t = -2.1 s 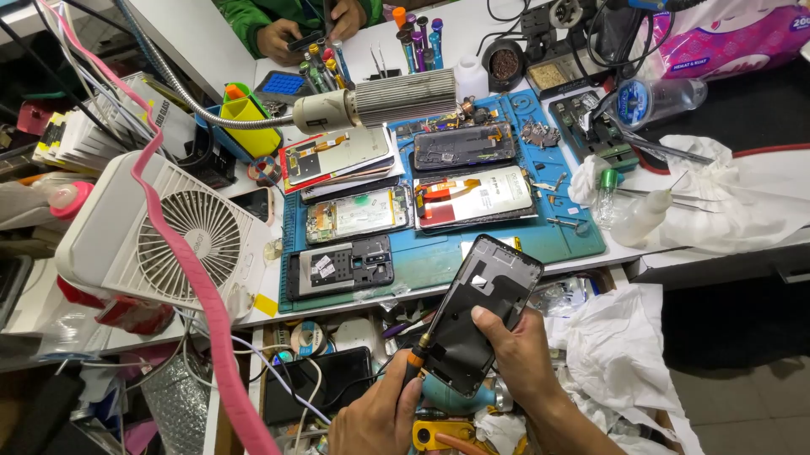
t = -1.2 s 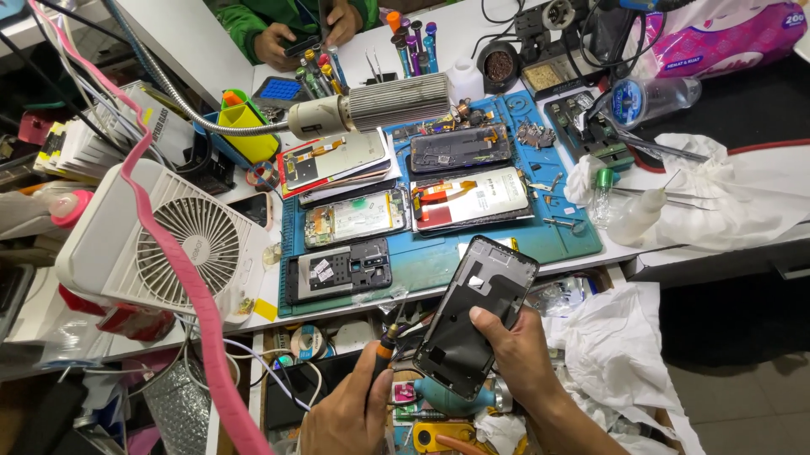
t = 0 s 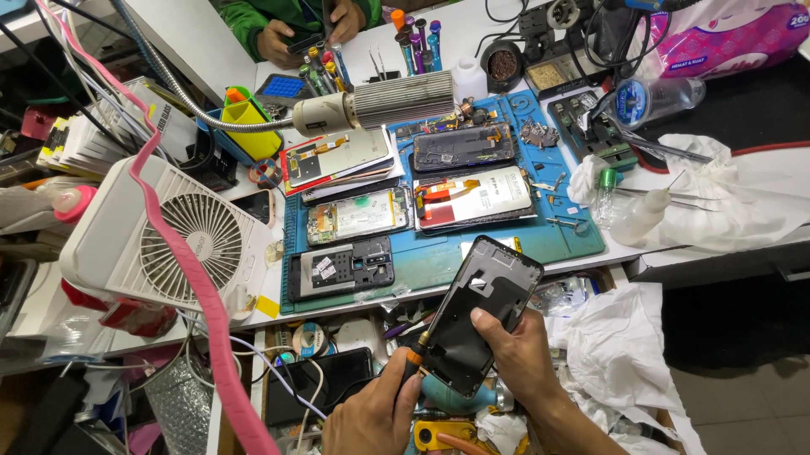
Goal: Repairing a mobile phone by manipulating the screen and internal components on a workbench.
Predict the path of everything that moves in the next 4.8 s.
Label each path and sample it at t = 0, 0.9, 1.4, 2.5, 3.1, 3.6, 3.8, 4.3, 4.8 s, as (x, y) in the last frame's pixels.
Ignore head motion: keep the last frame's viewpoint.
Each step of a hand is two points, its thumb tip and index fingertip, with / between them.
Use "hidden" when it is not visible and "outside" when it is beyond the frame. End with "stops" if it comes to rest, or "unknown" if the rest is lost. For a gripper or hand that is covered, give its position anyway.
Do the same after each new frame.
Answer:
left hand: (416, 380)/(404, 344) (416, 379)/(406, 342) (416, 371)/(407, 331) stops
right hand: (474, 312)/(474, 327) (474, 311)/(469, 321) (482, 307)/(503, 317) (476, 304)/(486, 325) (478, 306)/(494, 324) (480, 305)/(497, 330) (482, 306)/(494, 331) (484, 305)/(505, 322) (484, 307)/(496, 321)

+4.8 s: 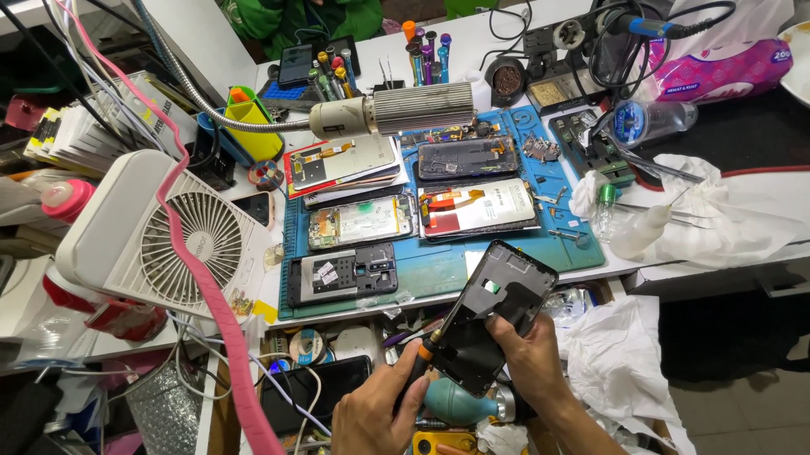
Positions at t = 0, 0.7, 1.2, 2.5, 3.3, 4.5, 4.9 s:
orange and black rotary tool: (415, 373) (415, 373) (416, 371) (385, 364) (387, 368) (394, 371) (408, 376)
left hand: (423, 380)/(414, 337) (423, 382)/(414, 338) (423, 379)/(413, 336) (395, 370)/(383, 329) (397, 376)/(388, 334) (403, 377)/(392, 336) (418, 384)/(409, 340)
right hand: (489, 316)/(500, 331) (489, 317)/(494, 332) (484, 319)/(510, 347) (490, 315)/(511, 342) (490, 316)/(497, 327) (480, 323)/(477, 329) (479, 320)/(484, 340)

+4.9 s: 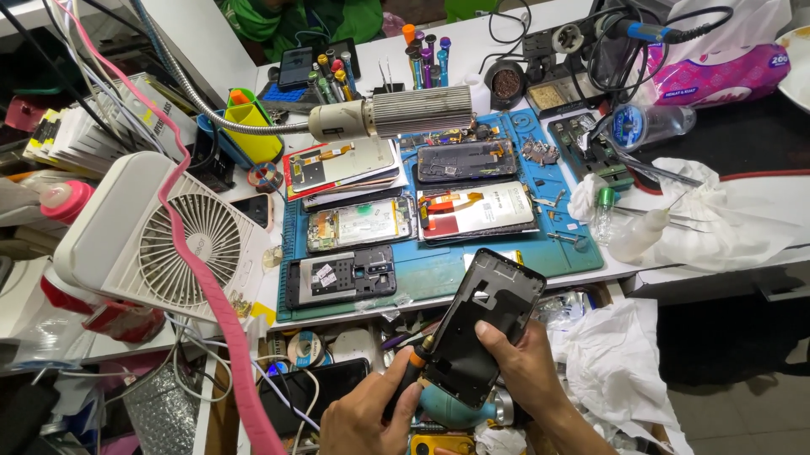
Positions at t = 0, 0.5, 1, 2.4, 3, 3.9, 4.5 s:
black phone frame: (483, 327) (486, 327) (487, 328) (484, 330) (477, 335) (456, 356) (480, 329)
right hand: (478, 323)/(483, 343) (477, 324)/(471, 327) (479, 325)/(476, 336) (475, 327)/(471, 342) (469, 332)/(459, 333) (450, 351)/(445, 346) (476, 325)/(481, 340)

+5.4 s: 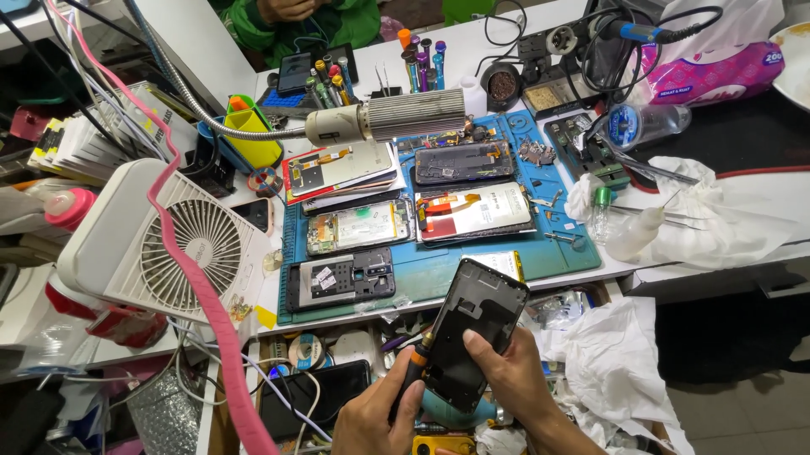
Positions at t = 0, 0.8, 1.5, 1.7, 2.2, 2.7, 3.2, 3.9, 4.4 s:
black phone frame: (475, 335) (463, 343) (462, 347) (462, 348) stops
right hand: (465, 330)/(454, 331) (458, 340)/(452, 343) (454, 342)/(447, 342) (454, 341)/(447, 340) (455, 342)/(447, 339) (453, 343)/(446, 340) (455, 344)/(452, 346) (451, 345)/(452, 354) (449, 347)/(446, 353)

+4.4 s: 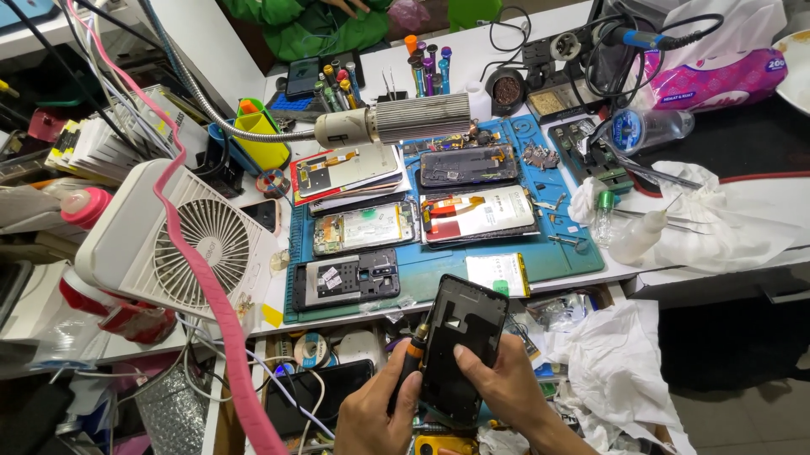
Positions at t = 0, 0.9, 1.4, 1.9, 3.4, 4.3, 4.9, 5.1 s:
black phone frame: (462, 351) (473, 380) (521, 302) (537, 287) (494, 348) (596, 269) (600, 274) (607, 275)
orange and black rotary tool: (408, 372) (355, 358) (358, 420) outside hidden outside stops
left hand: (415, 379)/(406, 338) (360, 377)/(359, 330) outside/(363, 357) outside/(343, 414) (407, 451)/(403, 402) (452, 409)/(466, 378) (488, 288)/(499, 280) (489, 289)/(498, 279)
right hand: (454, 346)/(451, 352) (470, 365)/(477, 351) (520, 302)/(521, 298) (535, 288)/(545, 300) (493, 347)/(485, 322) (598, 273)/(603, 246) (604, 277)/(611, 244) (612, 277)/(615, 246)

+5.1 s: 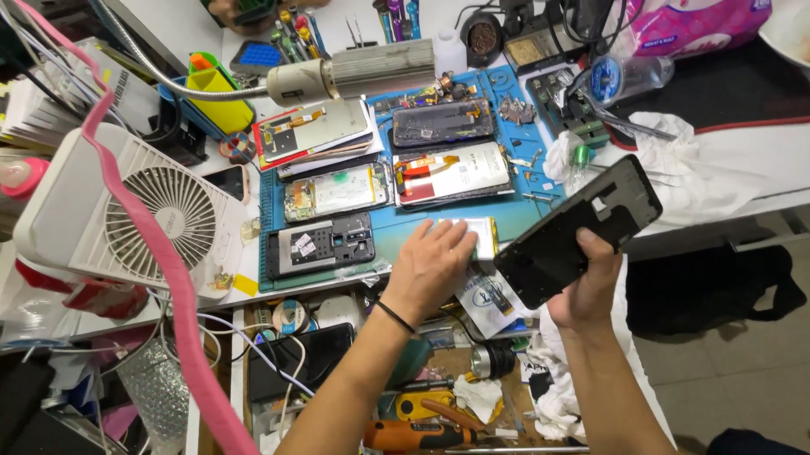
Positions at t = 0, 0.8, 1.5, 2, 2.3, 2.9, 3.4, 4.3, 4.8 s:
black phone frame: (578, 233) (600, 233) (551, 236) (515, 249) (519, 247) (522, 246) (524, 242) (531, 238) (543, 234)
white phone battery with yellow edge: (476, 238) (470, 239) (497, 222) stops
left hand: (465, 250)/(473, 241) (463, 253)/(469, 238) (434, 284)/(448, 263) (413, 362)/(422, 346) (413, 356)/(422, 338) (428, 406)/(437, 407) outside (410, 429)/(411, 426) (309, 390)/(309, 363)
right hand: (583, 234)/(587, 202) (598, 241)/(588, 225) (554, 236)/(551, 214) (512, 251)/(517, 255) (516, 250)/(519, 248) (519, 248)/(522, 246) (523, 247)/(528, 226) (531, 244)/(535, 223) (542, 241)/(548, 218)

